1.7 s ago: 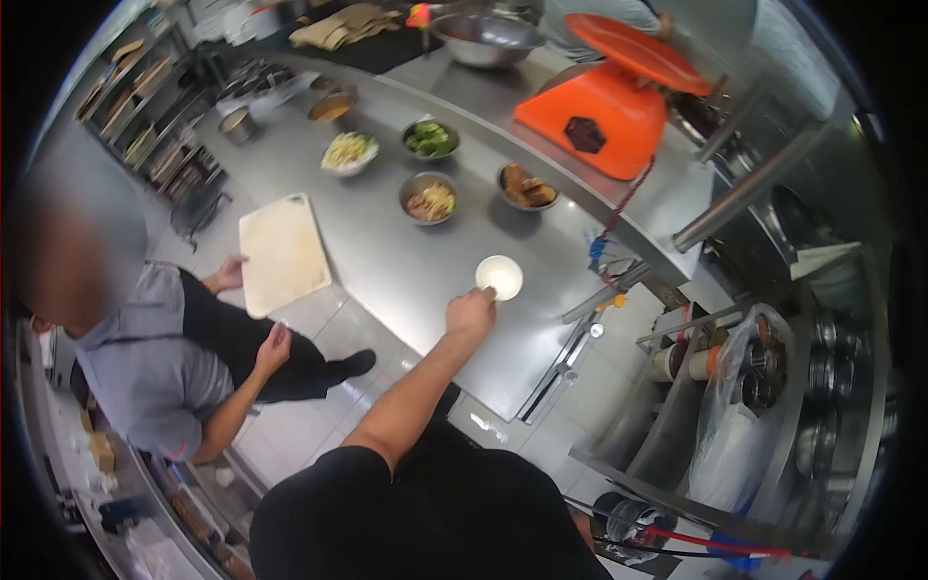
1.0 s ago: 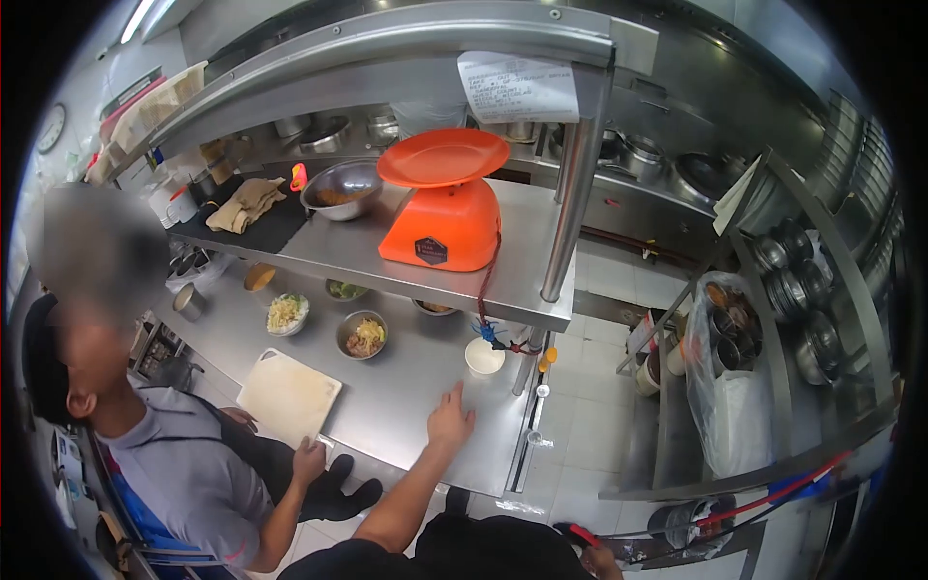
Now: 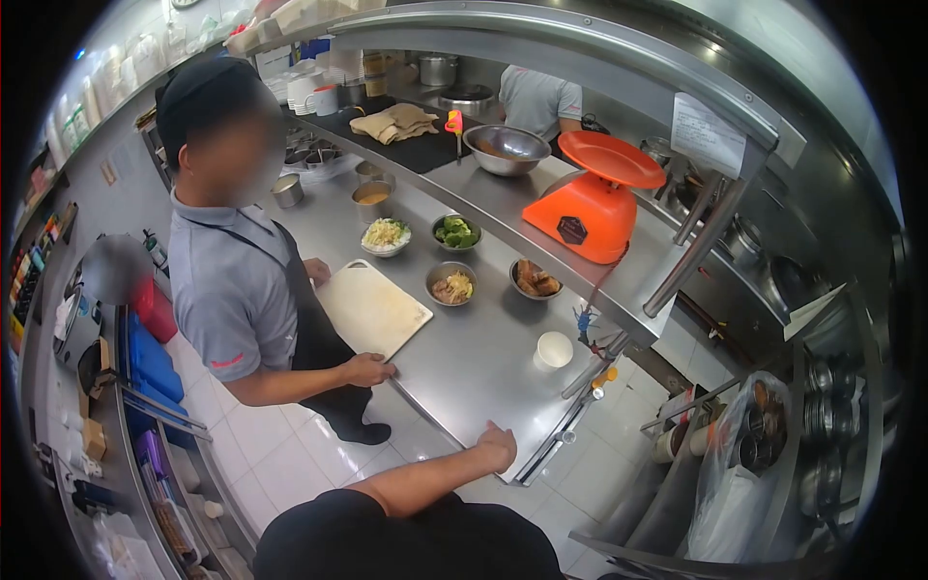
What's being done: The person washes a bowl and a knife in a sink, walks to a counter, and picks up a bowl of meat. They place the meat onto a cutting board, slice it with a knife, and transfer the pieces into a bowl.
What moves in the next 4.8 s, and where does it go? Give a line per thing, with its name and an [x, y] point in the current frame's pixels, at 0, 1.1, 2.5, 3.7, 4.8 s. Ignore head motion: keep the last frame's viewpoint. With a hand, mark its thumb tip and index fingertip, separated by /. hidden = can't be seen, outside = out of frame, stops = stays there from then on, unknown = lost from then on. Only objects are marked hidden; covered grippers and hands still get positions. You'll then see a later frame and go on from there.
steel mixing bowl: [506, 149] [492, 152] [468, 336] stops
left hand: [503, 452]/[504, 429] [497, 188]/[493, 179] [482, 425]/[474, 389] [488, 484]/[483, 455] [519, 575]/[527, 552]
right hand: [549, 544]/[552, 543] [552, 540]/[556, 536] outside [625, 382]/[625, 381] outside

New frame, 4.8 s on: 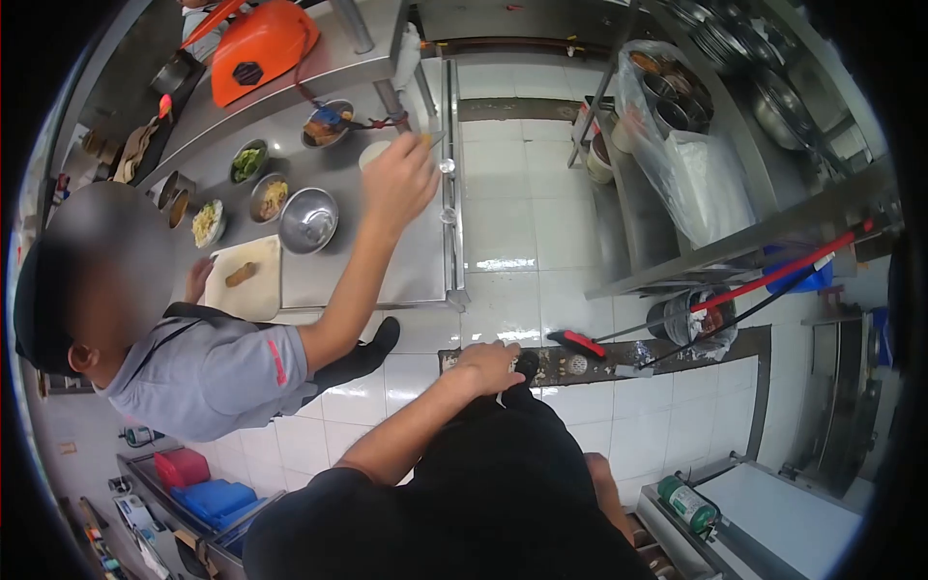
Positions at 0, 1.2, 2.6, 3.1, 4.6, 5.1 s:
left hand: [521, 379]/[513, 350] [456, 240]/[410, 222] [459, 308]/[438, 290] [458, 395]/[443, 381] [600, 439]/[599, 430] [759, 359]/[750, 356]
right hand: [584, 454]/[584, 453] [589, 368]/[586, 370] [615, 434]/[615, 431] [606, 435]/[605, 433] [754, 406]/[750, 404] [709, 493]/[707, 493]

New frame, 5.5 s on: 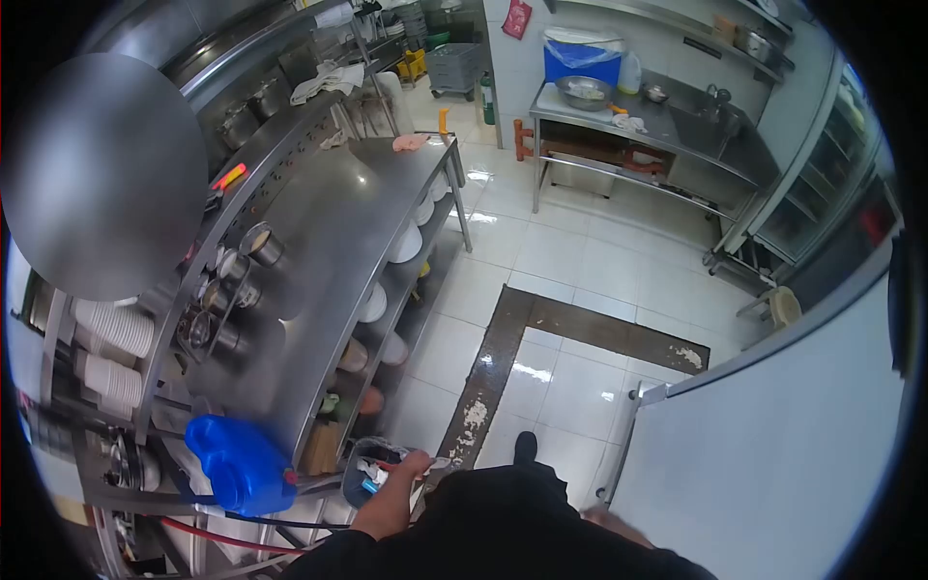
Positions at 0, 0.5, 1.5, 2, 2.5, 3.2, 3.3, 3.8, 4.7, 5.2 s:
yellow-handled knife: [444, 126] hidden hidden hidden [407, 149] [471, 391] [468, 413] [418, 512] outside outside
left hand: [432, 471]/[429, 459] [431, 407]/[434, 411] [515, 353]/[520, 363] unknown
right hand: [581, 504]/[581, 509] [488, 241]/[490, 242] [411, 130]/[414, 121] unknown

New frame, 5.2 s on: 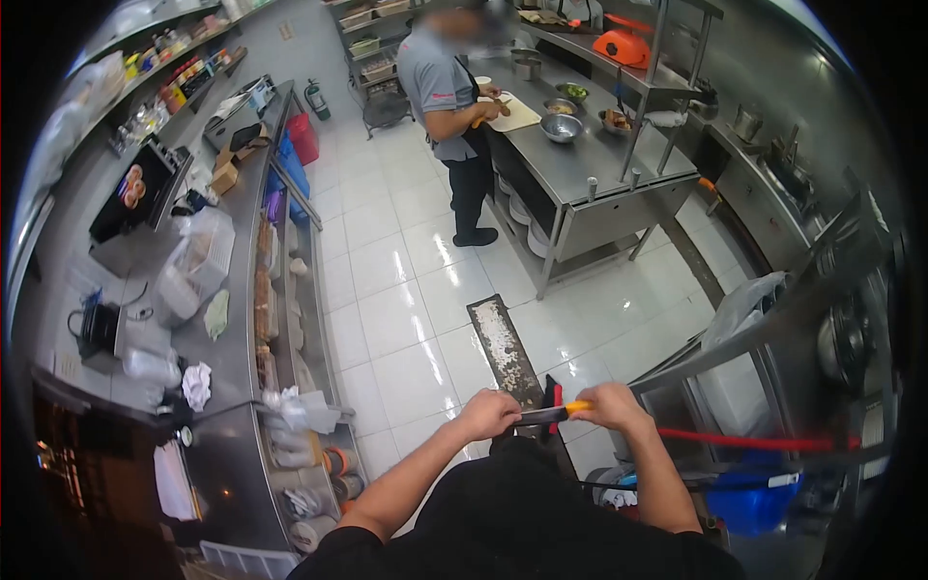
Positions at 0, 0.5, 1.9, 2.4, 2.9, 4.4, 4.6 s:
yellow-handled knife: [554, 413] [476, 261] [532, 131] [536, 120] stops
left hand: [518, 416]/[516, 413] [463, 293]/[461, 296] [525, 154]/[526, 159] [536, 138]/[536, 142] [537, 145]/[534, 147] [464, 243]/[462, 246] [470, 241]/[471, 241]
right hand: [574, 416]/[581, 399] [538, 263]/[542, 250] [595, 221]/[600, 220] [602, 242]/[608, 243] [577, 277]/[582, 282] [525, 323]/[522, 332] [525, 320]/[523, 330]

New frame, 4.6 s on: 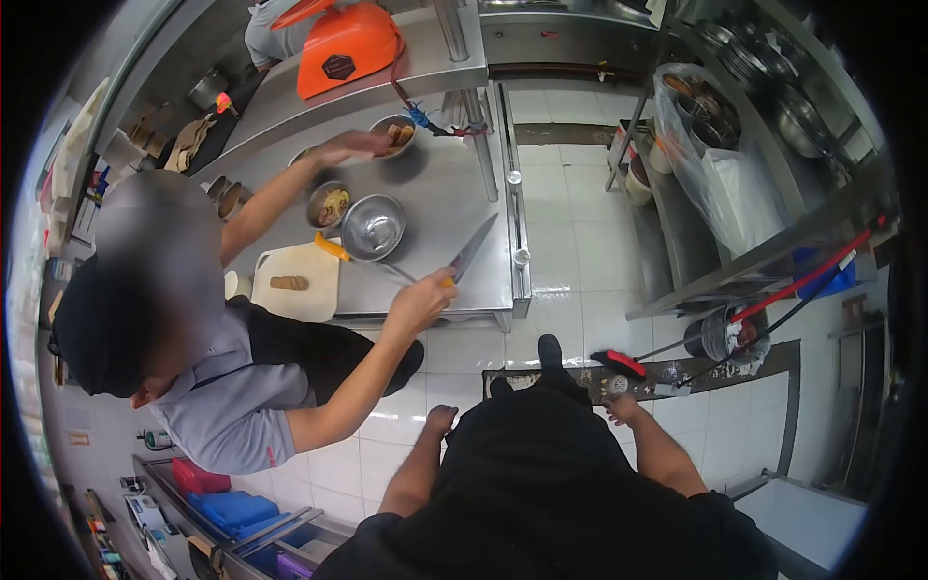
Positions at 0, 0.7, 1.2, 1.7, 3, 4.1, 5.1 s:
left hand: [460, 414]/[456, 409] [463, 422]/[457, 424] [468, 337]/[483, 334] [467, 325]/[464, 316] [707, 393]/[700, 367] [816, 406]/[811, 397] [820, 389]/[813, 384]
right hand: [601, 403]/[604, 406] [596, 386]/[598, 389] [535, 304]/[514, 335] [519, 289]/[507, 303] [691, 488]/[685, 488] [743, 517]/[738, 516] [837, 451]/[835, 453]

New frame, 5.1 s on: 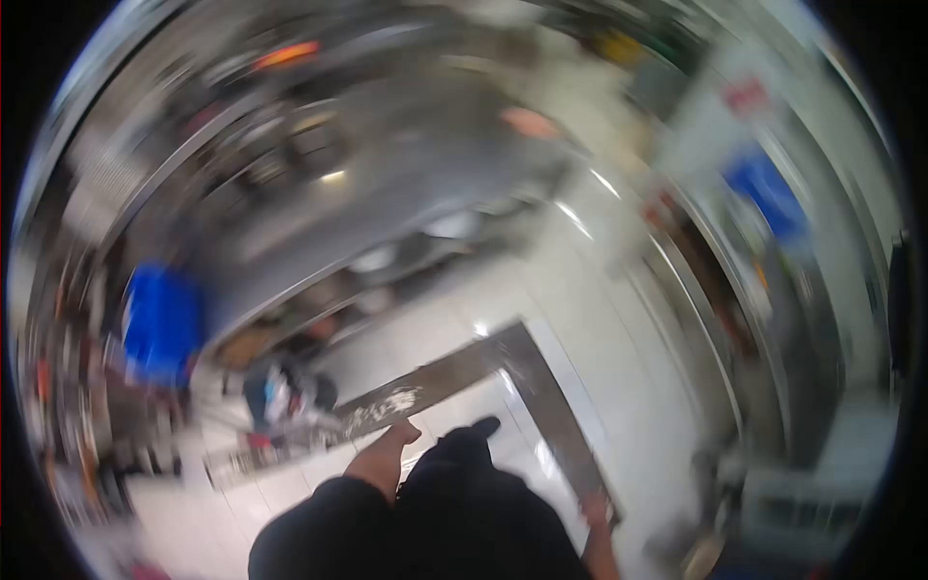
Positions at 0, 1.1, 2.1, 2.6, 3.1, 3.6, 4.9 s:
yellow-handled knife: hidden hidden [772, 322] [667, 308] [521, 405] [345, 505] [123, 464]
left hand: [419, 430]/[410, 424] [599, 364]/[577, 356] [633, 300]/[624, 298] [636, 285]/[630, 288] [463, 418]/[464, 400] [296, 525]/[299, 508] outside
right hand: [578, 497]/[579, 499] [748, 280]/[749, 281] [768, 328]/[764, 329] [679, 315]/[680, 330] [530, 400]/[552, 408] [335, 501]/[366, 504] [122, 464]/[125, 464]

